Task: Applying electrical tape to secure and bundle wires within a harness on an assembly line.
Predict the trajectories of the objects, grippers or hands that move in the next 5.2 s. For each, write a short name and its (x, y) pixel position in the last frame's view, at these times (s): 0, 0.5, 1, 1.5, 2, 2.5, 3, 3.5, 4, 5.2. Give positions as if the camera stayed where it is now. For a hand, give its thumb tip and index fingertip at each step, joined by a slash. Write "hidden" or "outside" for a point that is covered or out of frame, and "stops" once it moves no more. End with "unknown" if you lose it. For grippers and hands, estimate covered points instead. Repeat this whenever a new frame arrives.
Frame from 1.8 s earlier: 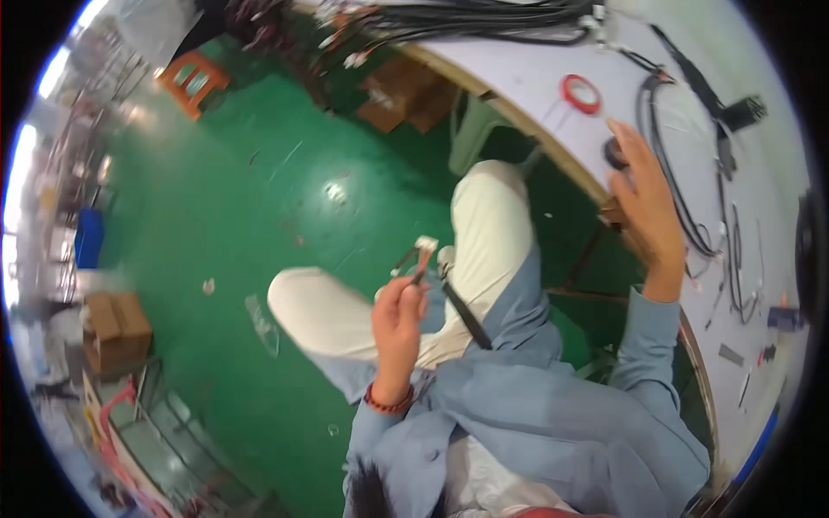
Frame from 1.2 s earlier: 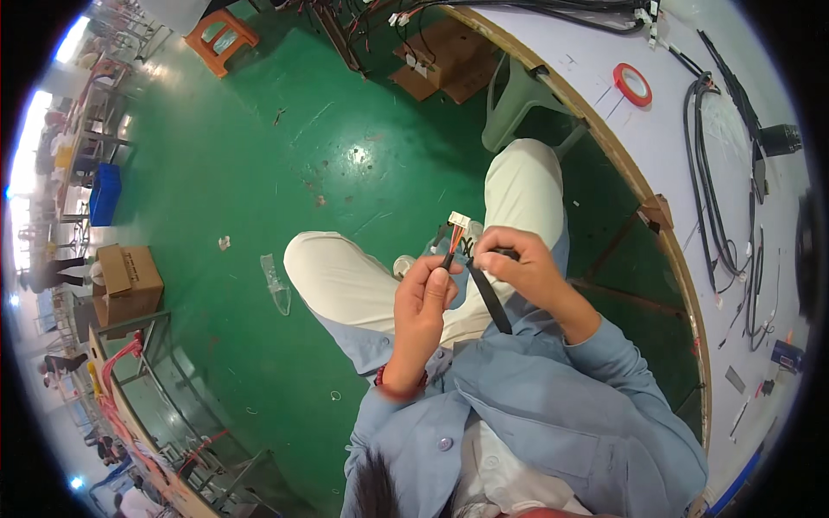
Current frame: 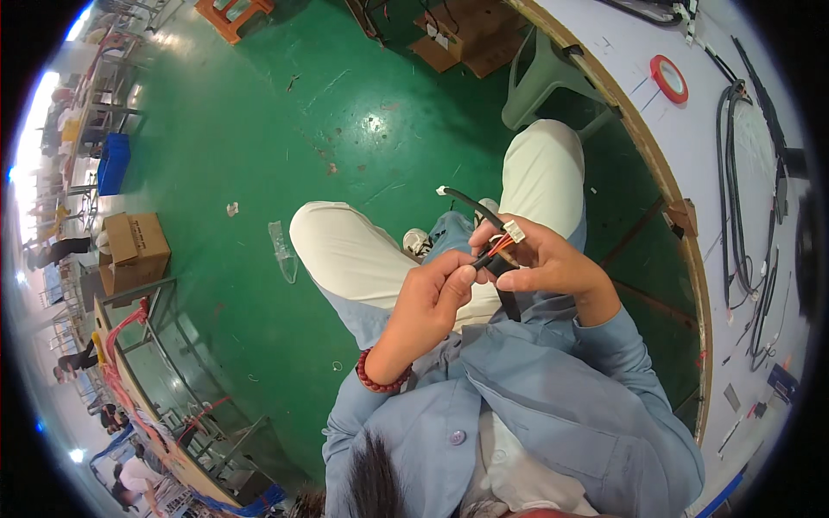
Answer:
black wire harness with white connectors: (481, 262) (481, 264) (470, 248) (481, 265) (472, 253) (473, 256) (475, 263) (478, 267) (488, 273) (435, 202)
black tape roll: (501, 263) (502, 269) (496, 256) (473, 246) (496, 266) (469, 229) (468, 236) (471, 244) (470, 262) hidden
left hand: (472, 266)/(480, 278) (471, 270)/(473, 258) (463, 261)/(470, 244) (468, 269)/(476, 286) (457, 260)/(460, 255) (460, 263)/(472, 275) (456, 263)/(469, 289) (459, 264)/(464, 293) (478, 273)/(467, 305) (428, 213)/(444, 215)
right hand: (506, 286)/(478, 237) (507, 294)/(480, 246) (511, 271)/(508, 237) (495, 271)/(472, 212) (501, 275)/(482, 264) (492, 282)/(475, 253) (486, 267)/(456, 203) (490, 269)/(451, 217) (498, 280)/(451, 247) (619, 217)/(616, 214)

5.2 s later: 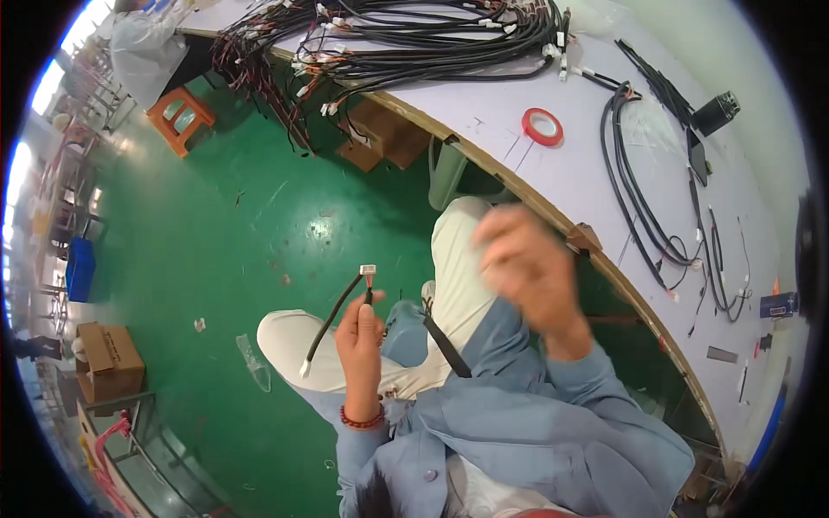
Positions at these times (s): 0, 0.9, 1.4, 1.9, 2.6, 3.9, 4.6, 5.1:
black wire harness with white connectors: (368, 295) (386, 301) (391, 337) (415, 322) (424, 312) (423, 327) (419, 335) (426, 339)
red tape roll: (543, 127) (543, 127) (543, 127) (543, 127) (543, 127) hidden (427, 341) (425, 338)
left hand: (364, 306)/(378, 304) (379, 308)/(396, 302) (372, 335)/(366, 314) (412, 337)/(420, 329) (423, 333)/(417, 318) (420, 342)/(414, 326) (417, 352)/(413, 337) (422, 359)/(414, 338)
right hand: (501, 266)/(497, 265) (493, 230)/(491, 197) (414, 285)/(399, 297) (426, 293)/(407, 295) (443, 281)/(426, 283) (416, 307)/(404, 315) (449, 350)/(406, 323) (459, 348)/(417, 338)

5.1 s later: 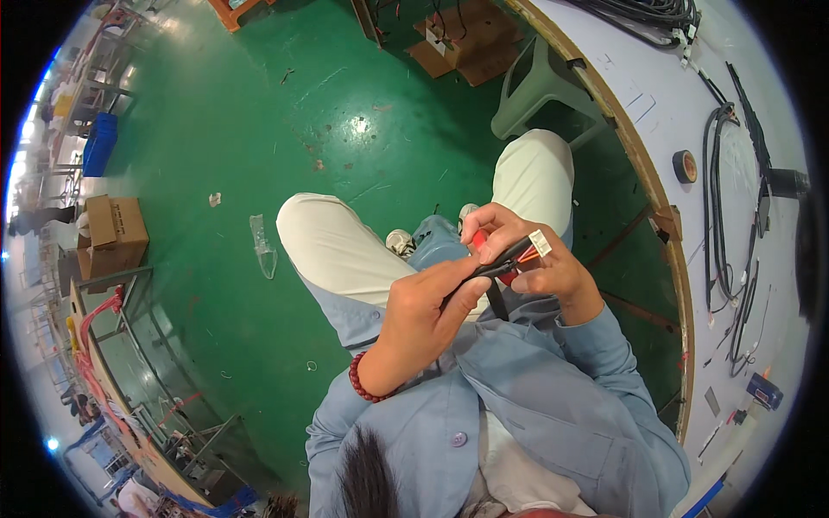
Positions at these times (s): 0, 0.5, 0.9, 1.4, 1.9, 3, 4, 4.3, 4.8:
black wire harness with white connectors: (495, 265) (478, 248) (478, 242) (476, 252) (470, 258) (470, 243) (480, 279) (464, 253) (367, 178)
red tape roll: (499, 264) (499, 280) (505, 273) (457, 225) (470, 228) (458, 230) (481, 230) (469, 228) (645, 218)
left hand: (484, 287)/(481, 261) (462, 268)/(458, 247) (453, 267)/(454, 242) (468, 270)/(461, 251) (462, 270)/(462, 251) (454, 258)/(448, 243) (455, 292)/(458, 275) (446, 266)/(444, 251) (365, 189)/(363, 178)
right hand: (528, 288)/(488, 261) (519, 299)/(496, 205) (523, 269)/(521, 190) (502, 274)/(504, 224) (491, 261)/(482, 242) (533, 228)/(485, 161) (478, 288)/(470, 267) (467, 264)/(466, 248) (606, 217)/(606, 206)

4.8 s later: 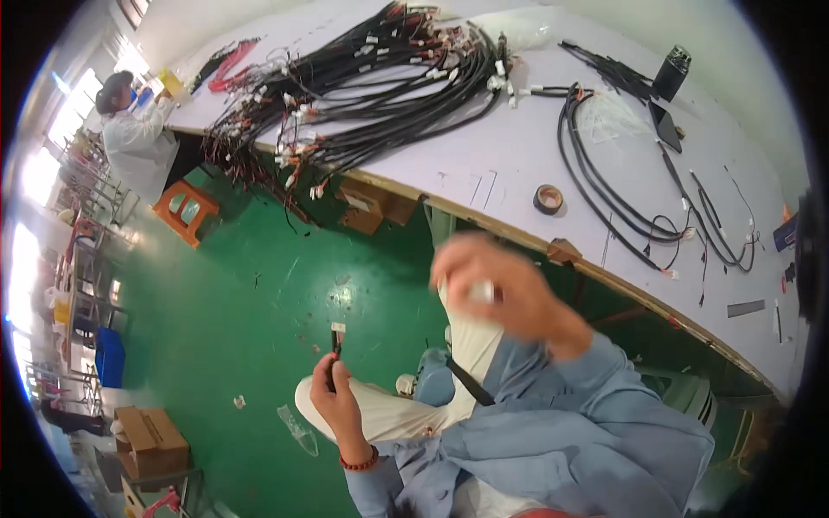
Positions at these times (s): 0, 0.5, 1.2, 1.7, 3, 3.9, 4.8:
black wire harness with white connectors: (334, 356) (360, 364) (370, 368) (364, 375) (372, 372) stops
red tape roll: (484, 293) (481, 182) (494, 174) stops
left hand: (336, 364)/(333, 357) (357, 368)/(363, 360) (366, 380)/(372, 362) (366, 385)/(358, 358) (373, 388)/(370, 363) (377, 387)/(373, 364) (374, 387)/(373, 370)
right hand: (461, 311)/(457, 304) (491, 180)/(489, 159) (594, 121)/(595, 119) (566, 131)/(563, 136) (404, 383)/(390, 382) (412, 379)/(395, 379) (409, 385)/(399, 385)

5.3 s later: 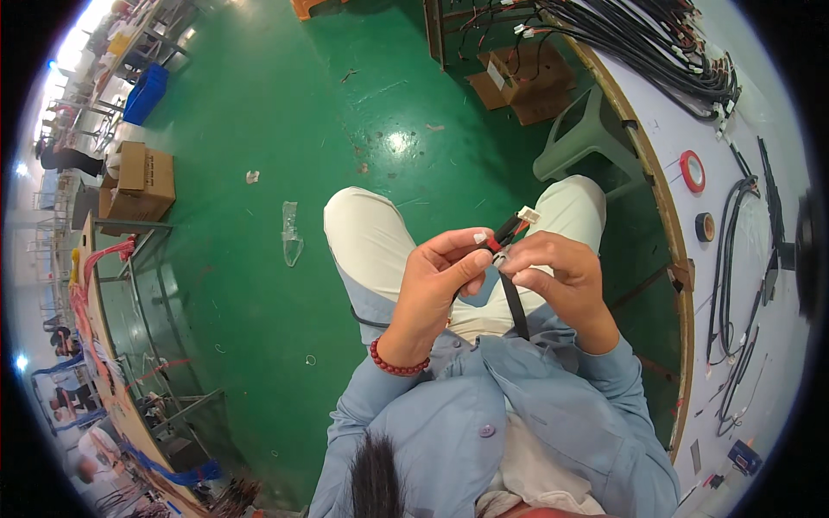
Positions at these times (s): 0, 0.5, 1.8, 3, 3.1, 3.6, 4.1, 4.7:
black wire harness with white connectors: (496, 241) (497, 243) (492, 256) (513, 303) (519, 307) (500, 290) (495, 286) (510, 274)
white zip tie: (482, 237) (484, 237) (505, 241) (524, 294) (528, 296) (511, 286) (506, 274) (502, 261)
left hand: (484, 255)/(485, 234) (484, 255)/(487, 235) (502, 260)/(503, 242) (515, 310)/(522, 297) (515, 311)/(521, 299) (498, 300)/(492, 268) (493, 297)/(495, 278) (500, 289)/(498, 267)
right hand: (512, 282)/(512, 270) (511, 273)/(520, 268) (512, 257)/(522, 259) (528, 280)/(526, 281) (523, 270)/(525, 273) (516, 257)/(511, 256) (527, 253)/(514, 250) (516, 287)/(525, 272)

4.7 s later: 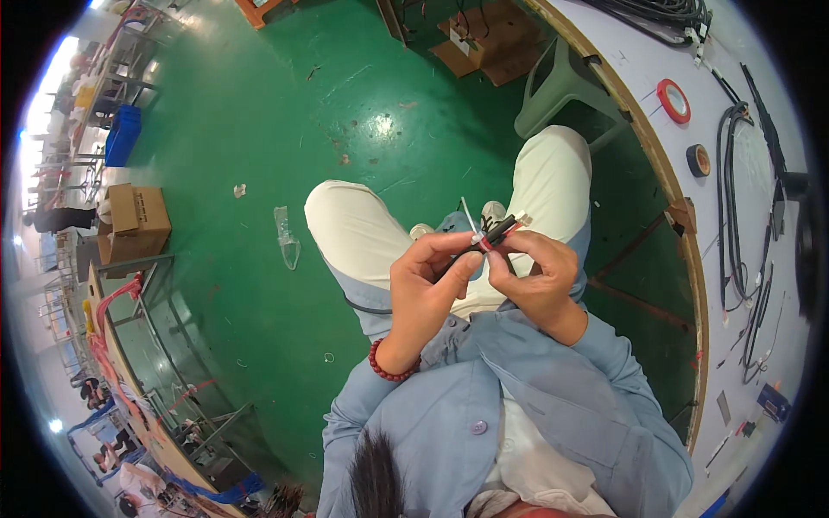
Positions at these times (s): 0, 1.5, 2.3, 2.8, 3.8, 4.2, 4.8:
black wire harness with white connectors: (484, 242) (483, 269) (497, 288) (494, 314) (298, 251) (392, 290) (437, 266)
white zip tie: (474, 231) (482, 263) hidden hidden hidden hidden hidden
left hand: (476, 260)/(471, 237) (477, 279)/(487, 252) (482, 291)/(495, 273) (480, 314)/(499, 303) (182, 298)/(169, 294) (324, 291)/(308, 277) (463, 259)/(465, 253)
right hand: (494, 255)/(500, 238) (493, 224)/(464, 215) (491, 227)/(492, 238) (485, 265)/(488, 268) (498, 218)/(481, 200) (443, 272)/(431, 261) (487, 255)/(482, 248)

